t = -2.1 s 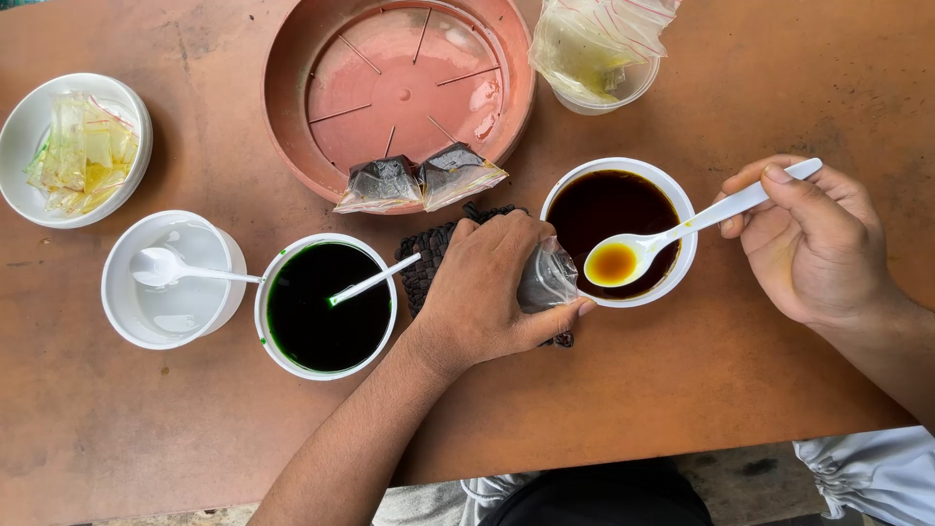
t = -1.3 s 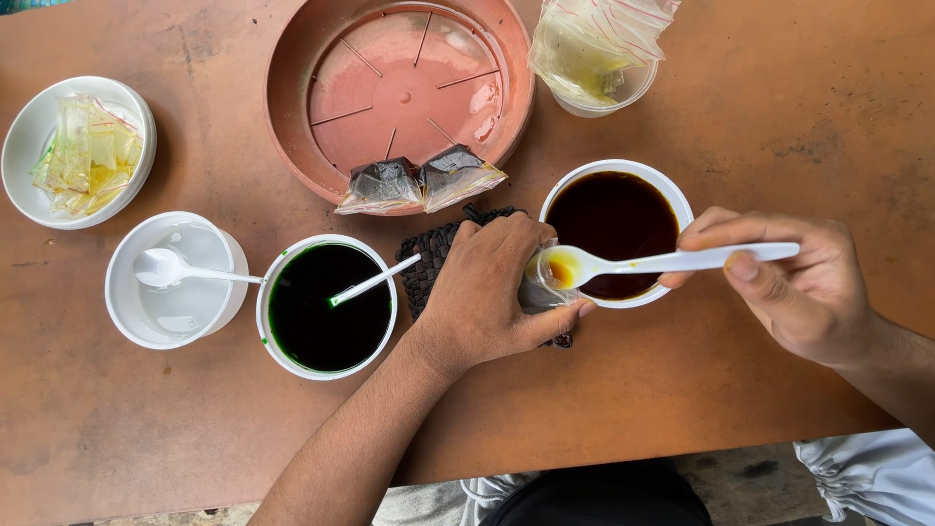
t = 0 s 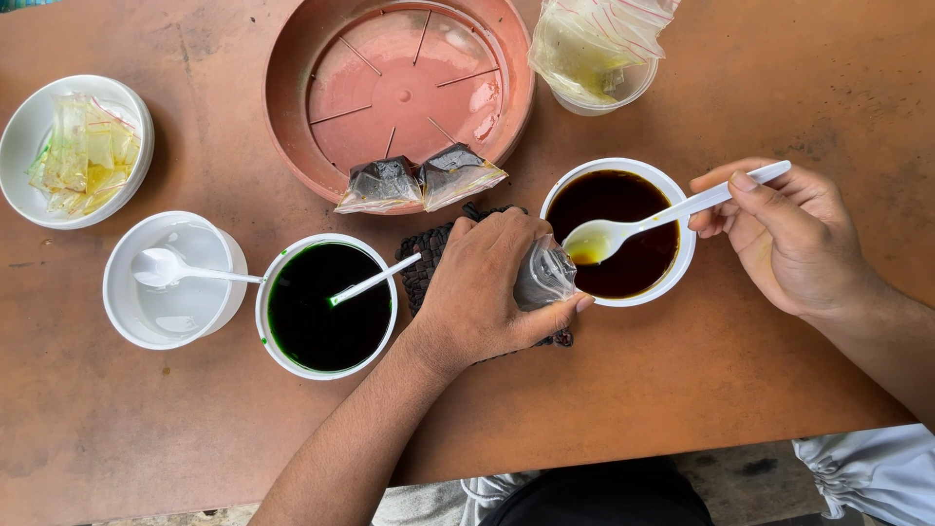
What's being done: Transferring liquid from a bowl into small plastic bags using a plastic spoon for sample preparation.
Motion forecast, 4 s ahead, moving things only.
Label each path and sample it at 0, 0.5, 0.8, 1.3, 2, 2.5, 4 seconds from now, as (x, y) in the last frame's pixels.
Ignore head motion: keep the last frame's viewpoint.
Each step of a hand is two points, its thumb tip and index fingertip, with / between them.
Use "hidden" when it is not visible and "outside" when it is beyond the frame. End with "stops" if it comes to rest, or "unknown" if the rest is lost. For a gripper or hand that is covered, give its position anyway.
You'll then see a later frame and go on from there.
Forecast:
white plastic spoon: (675, 213) (680, 229) (682, 226) (693, 224) (670, 253) (680, 245) (675, 226)
right hand: (738, 176)/(697, 187) (736, 179)/(695, 196) (737, 175)/(707, 191) (758, 174)/(740, 180) (723, 245)/(701, 229) (748, 237)/(717, 226) (722, 190)/(701, 198)

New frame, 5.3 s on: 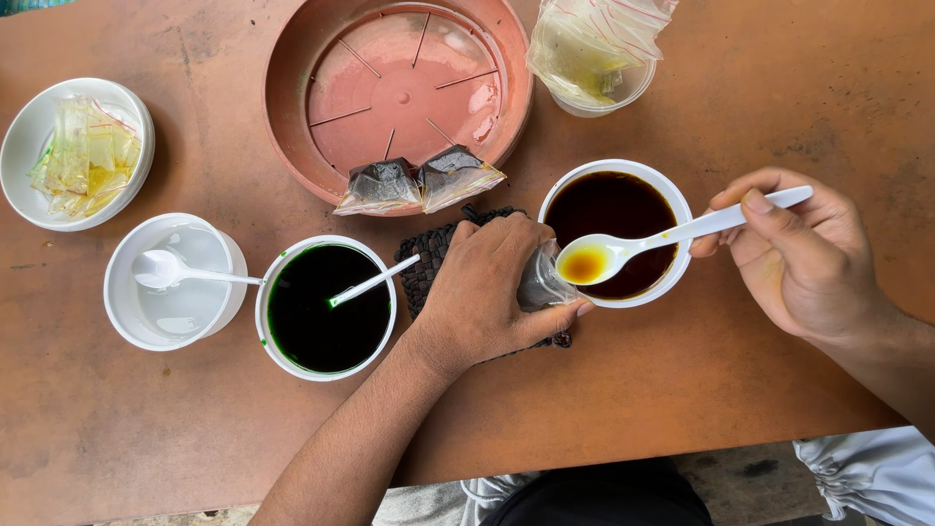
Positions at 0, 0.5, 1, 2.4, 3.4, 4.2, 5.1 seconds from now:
white plastic spoon: (682, 232) (657, 278) (706, 196) (693, 226) (678, 235) (661, 269) (679, 218)
right hand: (747, 201)/(720, 205) (713, 289)/(682, 275) (779, 172)/(742, 173) (743, 175)/(715, 194) (752, 205)/(714, 208) (730, 274)/(686, 272) (736, 180)/(700, 191)

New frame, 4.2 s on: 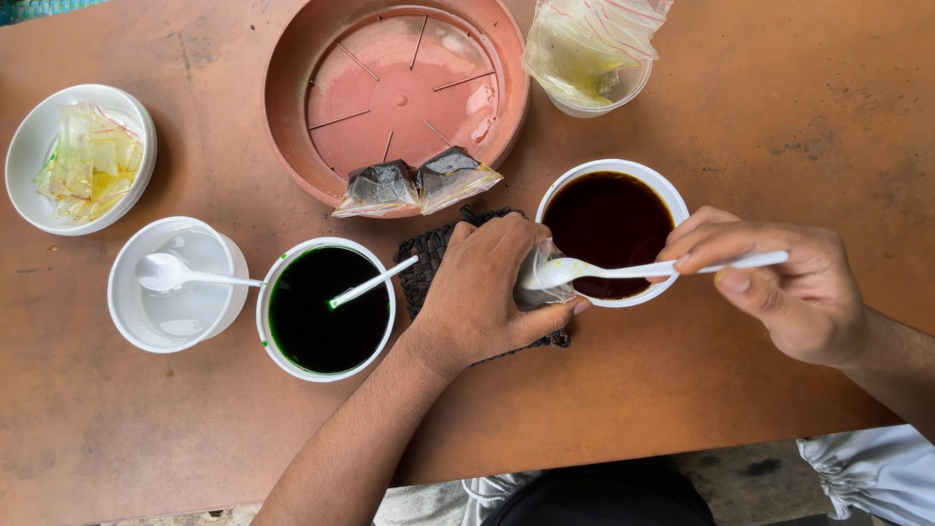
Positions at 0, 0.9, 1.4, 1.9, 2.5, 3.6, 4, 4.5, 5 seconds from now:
white plastic spoon: (657, 269) (676, 217) (683, 228) (696, 223) (671, 231) (680, 215) (685, 226) (690, 227) (695, 221)
right hand: (726, 273)/(683, 272) (733, 179)/(697, 190) (734, 178)/(703, 197) (752, 172)/(724, 189) (737, 207)/(713, 203) (729, 184)/(708, 191) (730, 184)/(707, 196) (736, 181)/(717, 196) (746, 170)/(724, 190)

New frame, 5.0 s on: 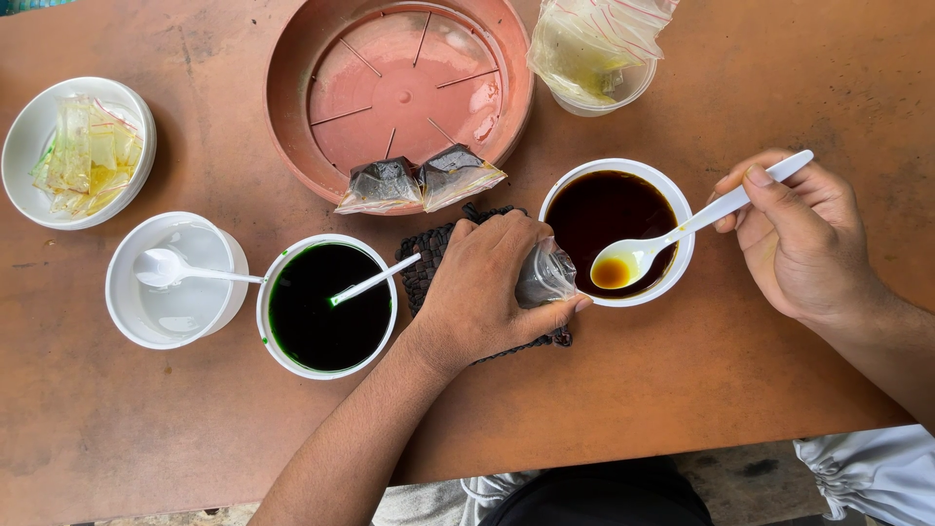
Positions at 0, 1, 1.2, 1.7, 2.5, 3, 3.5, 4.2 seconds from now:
white plastic spoon: (698, 221) (678, 239) (670, 255) (686, 239) (689, 225) (693, 225) (702, 219) (674, 235)
right hand: (751, 170)/(728, 189) (736, 228)/(711, 217) (737, 257)/(694, 236) (772, 226)/(724, 221) (741, 177)/(710, 195) (746, 170)/(719, 191) (762, 164)/(734, 178) (737, 211)/(716, 206)

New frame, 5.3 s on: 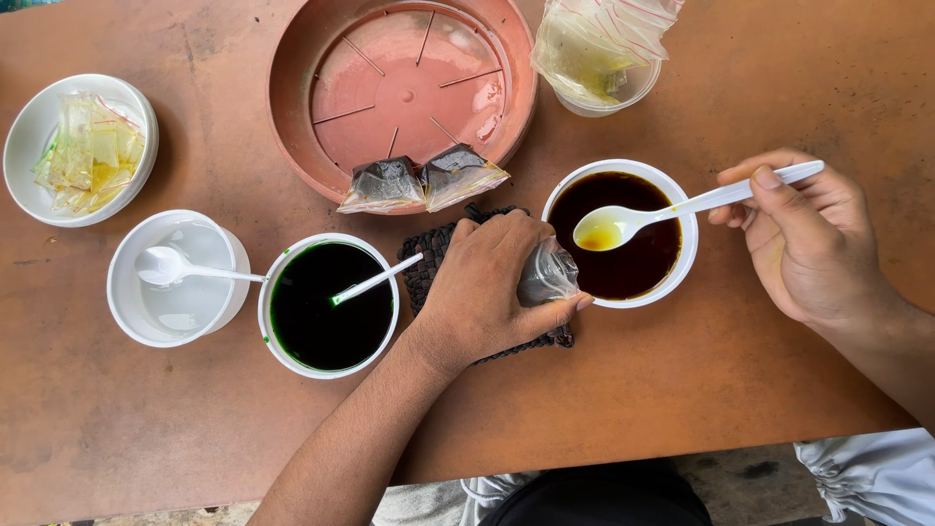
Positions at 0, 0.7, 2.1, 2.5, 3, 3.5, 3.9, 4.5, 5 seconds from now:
white plastic spoon: (695, 205) (685, 222) (685, 233) (669, 264) (711, 219) (681, 211) (682, 226) (699, 223) (698, 233)
right hand: (758, 174)/(728, 181) (742, 181)/(711, 193) (745, 206)/(716, 206) (713, 272)/(686, 253) (776, 197)/(743, 197) (731, 189)/(700, 193) (728, 192)/(692, 205) (749, 176)/(720, 196) (762, 199)/(727, 209)

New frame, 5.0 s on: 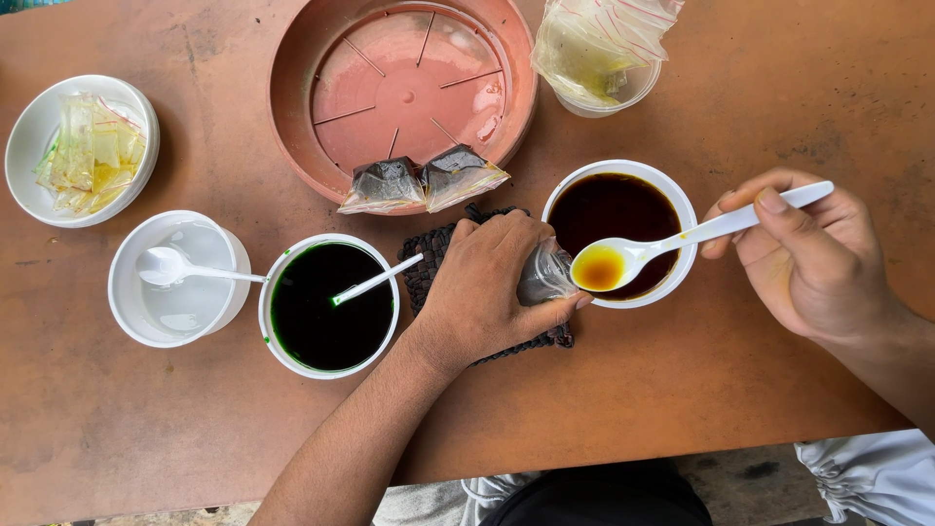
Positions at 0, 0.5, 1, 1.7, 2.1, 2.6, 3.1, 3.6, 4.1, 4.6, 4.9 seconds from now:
white plastic spoon: (698, 234) (668, 264) (705, 206) (683, 214) (690, 229) (697, 227) (701, 223) (696, 224) (688, 231) stops
right hand: (762, 200)/(727, 210) (720, 269)/(683, 261) (765, 176)/(728, 186) (733, 186)/(692, 198) (734, 189)/(694, 210) (743, 181)/(709, 203) (759, 176)/(722, 196) (755, 190)/(721, 200) (746, 206)/(713, 207) stops

